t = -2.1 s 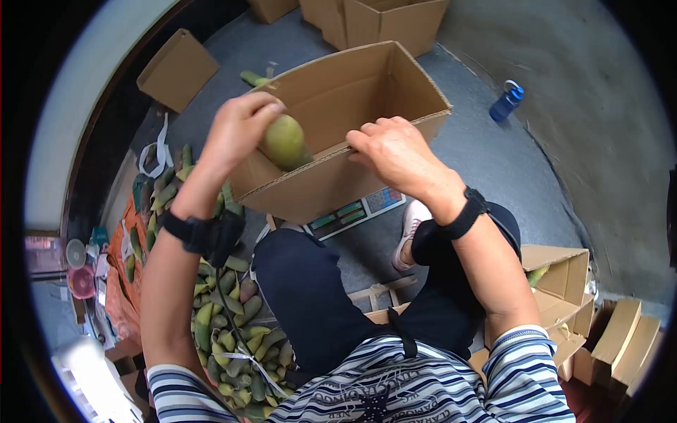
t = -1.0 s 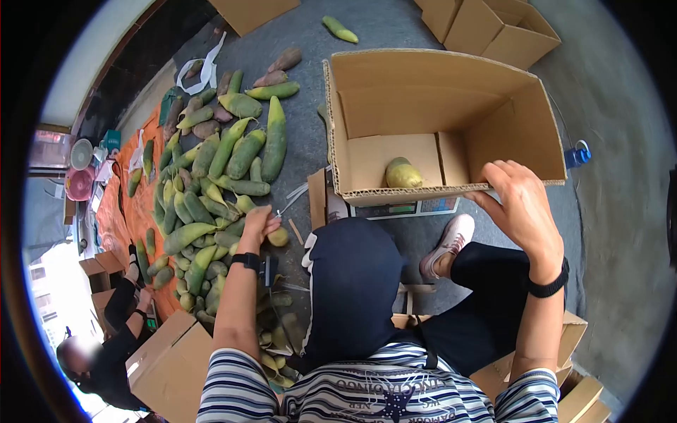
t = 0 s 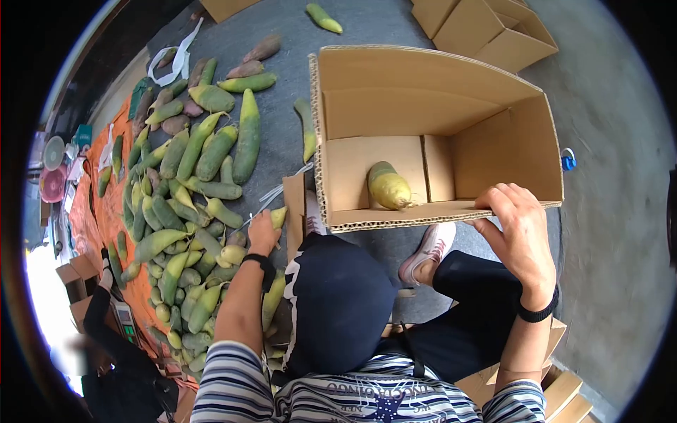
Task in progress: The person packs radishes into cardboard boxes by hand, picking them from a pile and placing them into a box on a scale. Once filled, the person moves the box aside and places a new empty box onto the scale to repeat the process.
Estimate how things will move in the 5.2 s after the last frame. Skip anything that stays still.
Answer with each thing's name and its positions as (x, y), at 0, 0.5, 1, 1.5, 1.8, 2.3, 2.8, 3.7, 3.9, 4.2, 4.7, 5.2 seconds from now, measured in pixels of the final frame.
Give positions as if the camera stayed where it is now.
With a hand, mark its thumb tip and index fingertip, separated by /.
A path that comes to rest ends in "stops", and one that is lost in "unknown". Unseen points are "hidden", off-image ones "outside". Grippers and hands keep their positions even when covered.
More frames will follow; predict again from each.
large open cardboard box: (434, 140) (453, 164) (451, 166) (449, 162) (462, 175) (475, 180) (455, 179) (448, 172) (459, 175) (470, 179) (476, 181) (463, 184)
green radish with a yellow tip: (272, 220) (169, 160) (459, 169) (459, 169) (459, 169) (459, 169) (459, 169) (459, 169) (459, 169) hidden hidden hidden
long curved green radish: (272, 299) (272, 299) (272, 299) (273, 289) (253, 296) (284, 125) (409, 154) stops
large pale green radish: hidden hidden (271, 356) (271, 356) (271, 356) (271, 356) (271, 356) (266, 293) (228, 270) (189, 395) (457, 155) (440, 188)
left hand: (277, 232)/(267, 215) (164, 214)/(144, 187) (252, 216)/(234, 199) (282, 298)/(269, 284) (260, 297)/(239, 283) (430, 263)/(425, 176) (274, 190)/(269, 166) (273, 290)/(260, 285) (233, 270)/(208, 259) (156, 398)/(62, 318) (448, 197)/(454, 136) (280, 208)/(277, 183)
right hand: (475, 223)/(490, 209) (476, 227)/(499, 221) (473, 229)/(495, 221) (473, 224)/(496, 219) (477, 225)/(499, 219) (476, 229)/(497, 223) (474, 231)/(496, 225) (475, 222)/(493, 212) (476, 225)/(497, 219) (475, 226)/(496, 219) (475, 227)/(491, 218) (474, 228)/(493, 224)

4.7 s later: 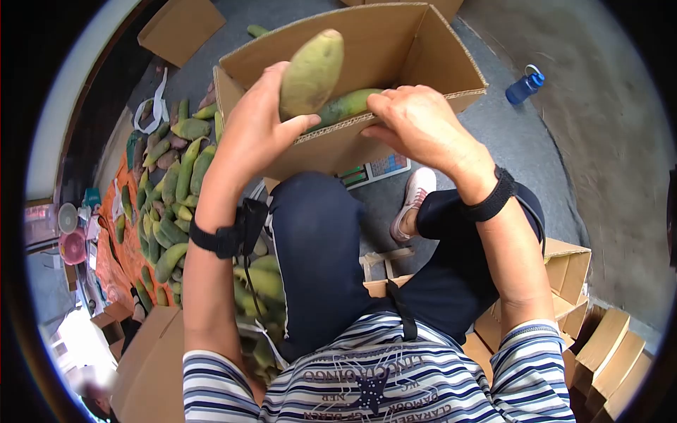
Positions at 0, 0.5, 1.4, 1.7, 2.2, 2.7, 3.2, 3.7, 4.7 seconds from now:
large open cardboard box: (349, 90) (336, 96) (331, 94) (339, 92) (343, 89) (341, 89) (331, 93) (329, 93) (337, 91)
large pale green radish: (311, 76) (340, 115) stops
dark green radish with a light tip: hidden (264, 289) (279, 290) (272, 286) (144, 225) (295, 116) (297, 127) stops
long thick green radish: hidden (272, 257) (272, 257) (272, 257) (272, 257) (272, 257) (272, 257) (277, 252) (225, 267)
left hand: (310, 107)/(290, 63) (201, 159)/(201, 147) (277, 281)/(259, 288) (279, 280)/(267, 284) (124, 253)/(105, 252) (286, 75)/(258, 67) (247, 230)/(240, 229) (294, 257)/(295, 244) (230, 313)/(219, 296)

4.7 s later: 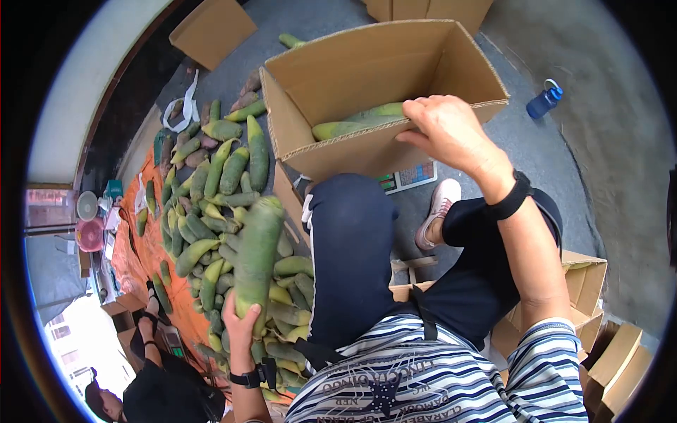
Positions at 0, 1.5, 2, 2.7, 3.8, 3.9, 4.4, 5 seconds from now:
long thick green radish: (257, 259) hidden hidden hidden hidden hidden (392, 97) (392, 97)
left hand: (256, 306)/(245, 289) (296, 161)/(295, 132) (298, 158)/(290, 126) (342, 200)/(341, 173) (368, 200)/(373, 163) (367, 200)/(376, 167) (367, 199)/(368, 170) (362, 193)/(366, 173)
right hand: (408, 133)/(421, 119) (391, 138)/(402, 120) (370, 124)/(391, 108) (387, 126)/(390, 104) (507, 155)/(506, 168) (508, 154)/(508, 169) (600, 301)/(622, 300) (621, 358)/(623, 354)

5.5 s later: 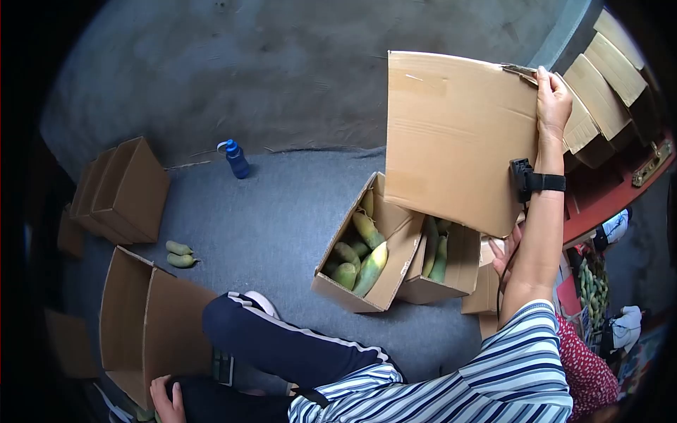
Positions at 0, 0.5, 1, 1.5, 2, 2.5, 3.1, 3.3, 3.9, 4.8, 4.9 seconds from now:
cardboard box with a torn corner: (463, 143) (393, 135) (349, 173) (340, 177) (314, 177) (309, 178) (287, 176) stops
left hand: (174, 385)/(169, 378) (175, 382)/(170, 378) (174, 391)/(167, 383) (175, 399)/(167, 390) (175, 398)/(166, 389) (175, 400)/(166, 392) (174, 398)/(165, 389) (173, 396)/(164, 387) outside outside outside
right hand: (540, 68)/(533, 71) (359, 118)/(366, 119) (324, 185)/(329, 176) (313, 189)/(317, 184) (296, 209)/(301, 200) (267, 195)/(273, 189) (237, 197)/(239, 181) (205, 241)/(203, 231) (205, 360)/(188, 347) stops

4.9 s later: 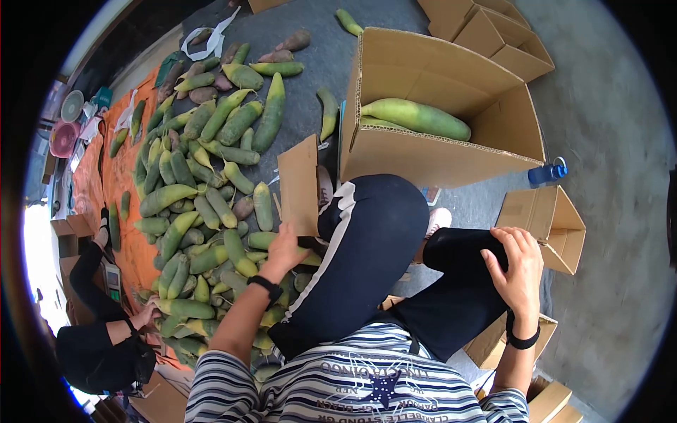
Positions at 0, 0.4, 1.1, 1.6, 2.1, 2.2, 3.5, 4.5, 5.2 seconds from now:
cardboard box full of radishes: (510, 341) (510, 341) (510, 341) (510, 341) (510, 341) (510, 341) (509, 359) (478, 392) (478, 392)
left hand: (307, 251)/(292, 217) (301, 243)/(293, 214) (247, 250)/(227, 249) (241, 242)/(220, 236) (333, 174)/(333, 144) (381, 220)/(385, 173) (405, 228)/(413, 175) (405, 226)/(412, 174) (381, 230)/(383, 169)
right hand: (487, 254)/(498, 232) (490, 252)/(499, 231) (480, 217)/(488, 200) (496, 240)/(506, 226) (491, 271)/(493, 262) (475, 277)/(482, 272) (481, 321)/(482, 320) (497, 305)/(498, 303) (465, 279)/(466, 272)

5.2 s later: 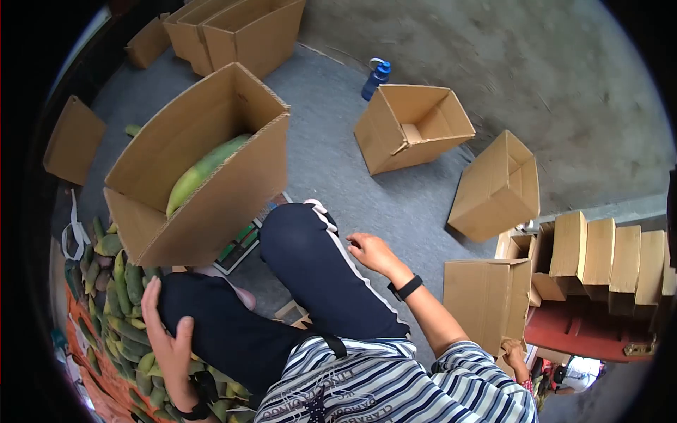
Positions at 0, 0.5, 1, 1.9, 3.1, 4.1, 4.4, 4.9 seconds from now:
large open cardboard box: (199, 169) (199, 169) (203, 166) (452, 270) (437, 300) stops
cardboard box with a torn corner: (413, 127) (413, 127) (413, 127) (413, 127) (413, 127) (392, 130) (336, 108) (317, 52)
empty cardboard box: (495, 187) (495, 187) (495, 187) (495, 187) (467, 177) (431, 166) (388, 145) (348, 100)
left hand: (186, 318)/(156, 282) (112, 224)/(112, 244) (130, 228)/(136, 230) (434, 258)/(426, 252) (206, 280)/(189, 265) (196, 291)/(178, 276) (195, 296)/(177, 280) (187, 288)/(171, 271)
right hand: (350, 249)/(350, 241) (316, 108)/(326, 108) (274, 102)/(276, 103) (484, 307)/(485, 305) (457, 171)/(462, 176) (423, 156)/(426, 158) (380, 122)/(383, 124) (329, 70)/(333, 75)

